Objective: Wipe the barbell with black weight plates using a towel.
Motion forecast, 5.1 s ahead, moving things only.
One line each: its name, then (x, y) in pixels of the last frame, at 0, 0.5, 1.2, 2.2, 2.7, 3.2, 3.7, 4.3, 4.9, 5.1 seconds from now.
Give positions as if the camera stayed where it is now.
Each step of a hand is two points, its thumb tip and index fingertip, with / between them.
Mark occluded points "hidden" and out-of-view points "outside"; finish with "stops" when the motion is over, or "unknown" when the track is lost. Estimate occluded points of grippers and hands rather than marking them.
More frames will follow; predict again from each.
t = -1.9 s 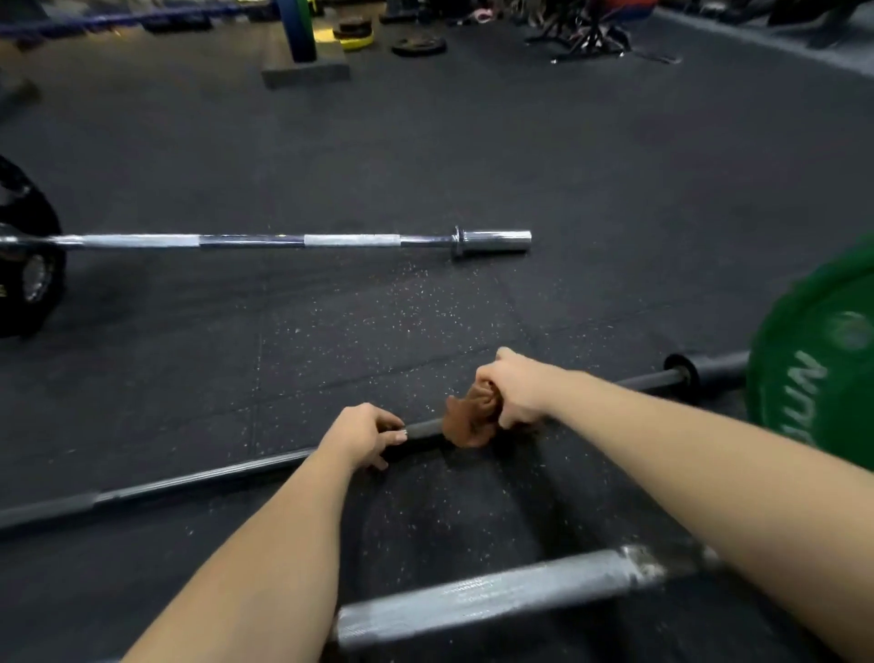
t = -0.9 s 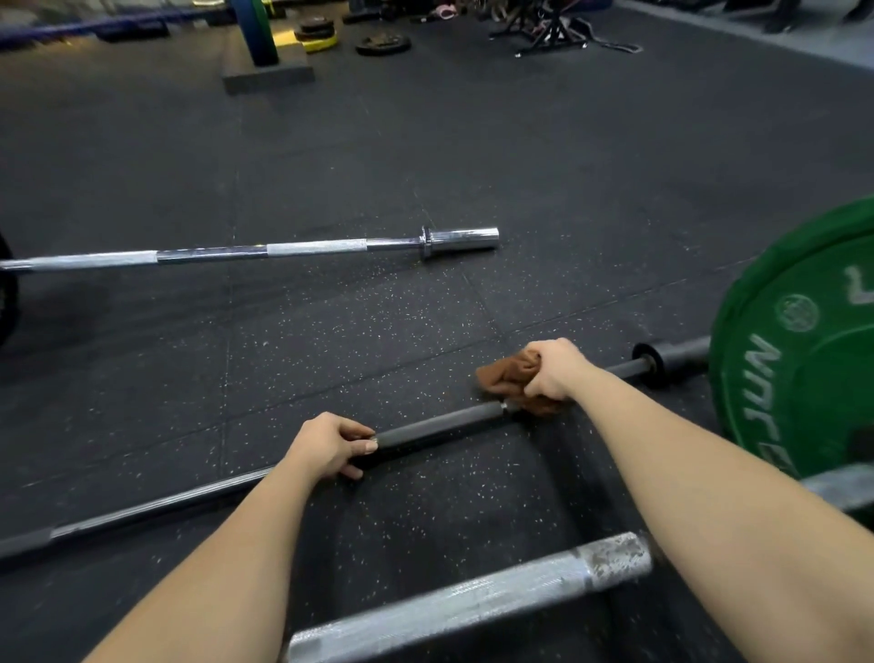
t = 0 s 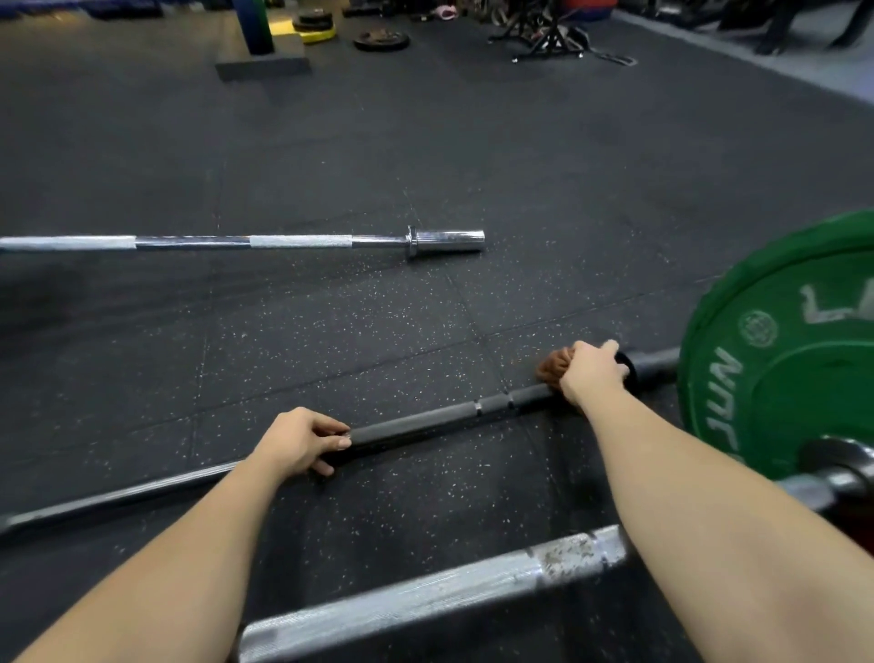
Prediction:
brown towel: (556, 366) (513, 374) (586, 362) (604, 323) (569, 360) (564, 360) (575, 364) (551, 367) (521, 371) (506, 376)
right hand: (573, 388)/(578, 365) (525, 385)/(526, 367) (601, 370)/(608, 355) (614, 347)/(635, 323) (587, 374)/(593, 361) (582, 371)/(593, 356) (587, 382)/(603, 360) (562, 377)/(571, 358) (535, 375)/(545, 355) (523, 381)/(531, 357)

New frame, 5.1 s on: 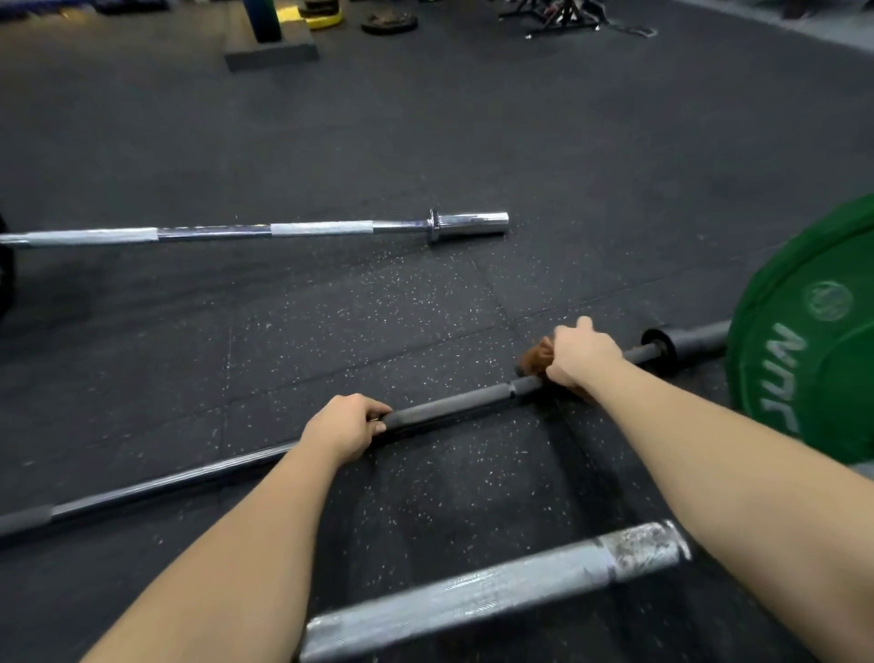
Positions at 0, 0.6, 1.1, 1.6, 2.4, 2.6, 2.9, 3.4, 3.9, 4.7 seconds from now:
brown towel: (541, 361) (545, 360) (492, 380) (455, 391) (451, 396) (436, 390) (435, 398) (409, 399) (323, 434) (346, 420)
left hand: (378, 422)/(390, 413) (378, 421)/(391, 411) (377, 421)/(392, 412) (378, 420)/(392, 412) (338, 393)/(352, 358) (286, 424)/(303, 390) (265, 467)/(274, 425) (261, 466)/(278, 432) (259, 465)/(280, 436) (241, 459)/(255, 447)
right hand: (560, 365)/(567, 341) (561, 368)/(558, 355) (510, 380)/(508, 380) (482, 405)/(475, 396) (464, 379)/(464, 360) (461, 396)/(472, 379) (455, 412)/(463, 383) (428, 406)/(441, 387) (343, 436)/(340, 430) (364, 418)/(370, 401)

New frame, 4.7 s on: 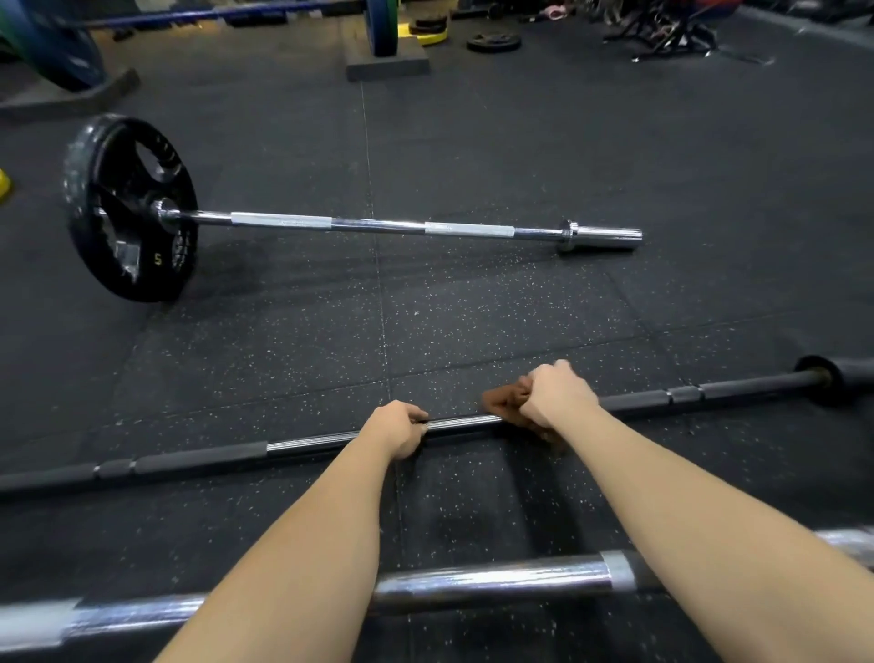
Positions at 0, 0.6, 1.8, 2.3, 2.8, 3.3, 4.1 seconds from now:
brown towel: (513, 405) (488, 409) (465, 415) (494, 412) (458, 412) (418, 427) (446, 414)
left hand: (422, 426)/(426, 418) (435, 436)/(425, 422) (400, 430)/(412, 422) (370, 438)/(371, 427) (367, 438)/(369, 428) (360, 446)/(364, 421) (345, 439)/(345, 434)
right hand: (535, 404)/(535, 390) (513, 416)/(506, 403) (482, 439)/(481, 408) (504, 425)/(510, 405) (470, 424)/(482, 396) (435, 435)/(434, 406) (445, 424)/(459, 397)

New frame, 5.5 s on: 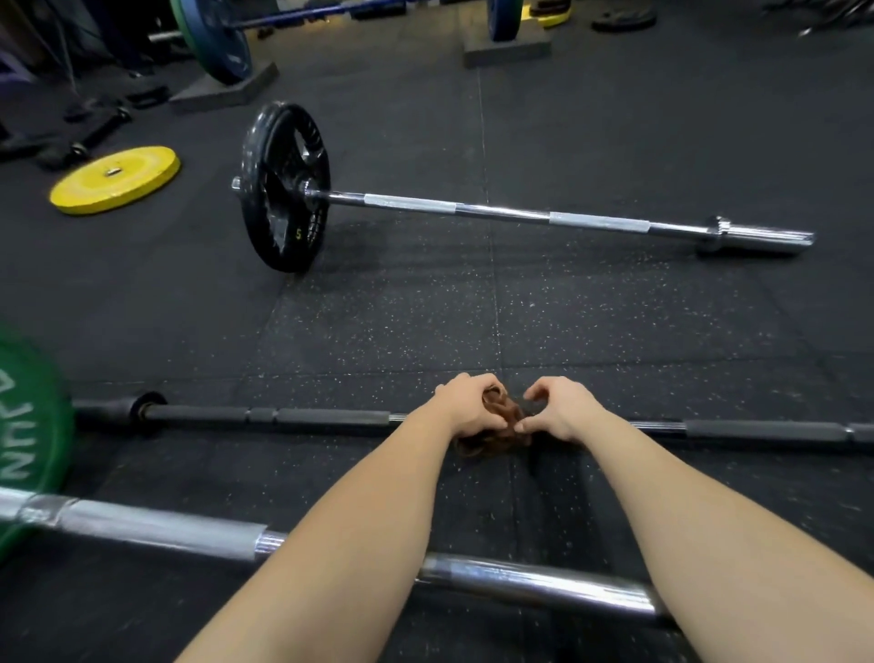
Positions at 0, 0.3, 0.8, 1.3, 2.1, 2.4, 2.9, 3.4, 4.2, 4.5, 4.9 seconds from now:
brown towel: (497, 421) (465, 424) (494, 428) (460, 424) (482, 424) (419, 422) (464, 425) (425, 426) (408, 421) (393, 422) (381, 425)
left hand: (507, 428)/(504, 399) (461, 413)/(461, 394) (490, 415)/(489, 403) (466, 411)/(457, 397) (484, 419)/(480, 391) (422, 409)/(412, 397) (466, 415)/(448, 400) (416, 402)/(409, 386) (406, 405)/(395, 392) (379, 394)/(374, 381) (394, 396)/(365, 379)
right hand: (516, 434)/(525, 403) (520, 436)/(523, 416) (526, 433)/(524, 415) (523, 435)/(523, 416) (524, 432)/(522, 416) (523, 431)/(520, 416) (523, 432)/(522, 416) (499, 434)/(512, 403) (455, 428)/(447, 408) stops

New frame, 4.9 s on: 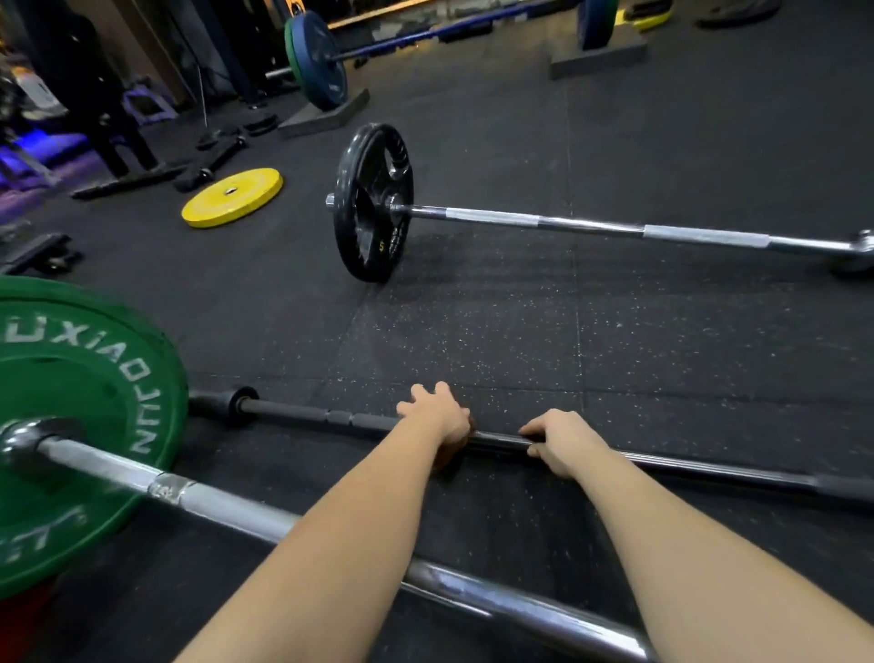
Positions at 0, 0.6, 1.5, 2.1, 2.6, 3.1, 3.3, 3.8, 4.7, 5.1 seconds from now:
brown towel: (453, 440) (427, 437) (420, 446) (381, 442) (369, 430) (396, 436) (378, 431) (369, 439) (327, 426) (360, 437)
left hand: (469, 412)/(440, 392) (444, 431)/(439, 419) (449, 429)/(440, 416) (409, 427)/(402, 414) (370, 411)/(369, 406) (406, 421)/(406, 411) (381, 412)/(382, 402) (387, 425)/(391, 410) (334, 406)/(332, 400) (393, 417)/(387, 406)
right hand: (534, 448)/(521, 429) (535, 451)/(524, 428) (532, 445)/(520, 427) (533, 447)/(519, 433) (535, 445)/(520, 431) (465, 429)/(466, 407) (431, 445)/(439, 419) (443, 442)/(444, 425) stops

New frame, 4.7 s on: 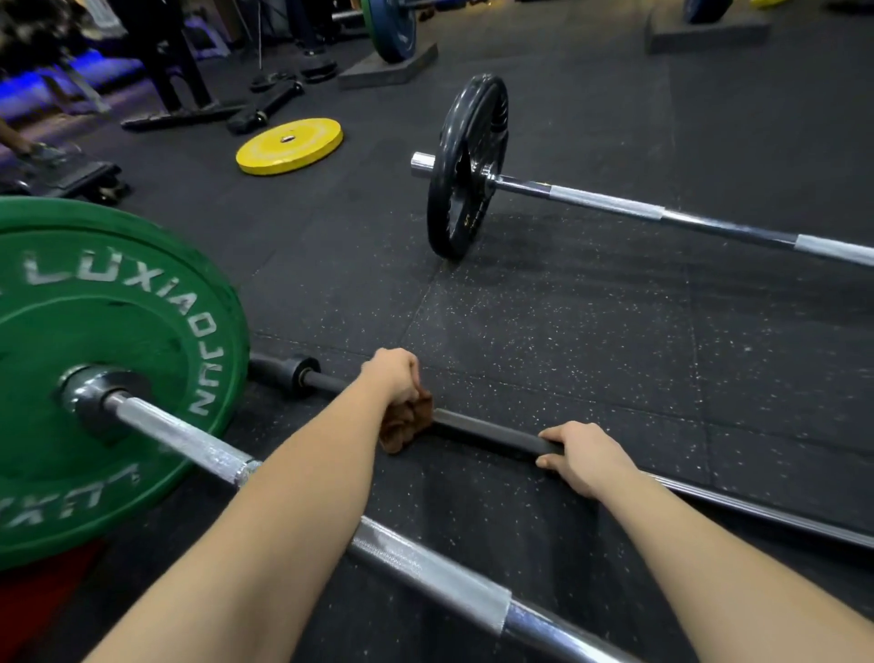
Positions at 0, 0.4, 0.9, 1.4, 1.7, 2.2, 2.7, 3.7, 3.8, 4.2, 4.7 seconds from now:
brown towel: (406, 418) (445, 438) (402, 424) (394, 419) (347, 403) (366, 410) (337, 404) (323, 402) (324, 396) (324, 401) (341, 407)
left hand: (413, 397)/(415, 390) (484, 421)/(480, 408) (440, 407)/(434, 400) (415, 416)/(428, 395) (344, 396)/(349, 379) (376, 410)/(394, 385) (353, 385)/(358, 378) (322, 390)/(336, 375) (317, 386)/(332, 375) (323, 379)/(317, 369) (359, 404)/(366, 386)

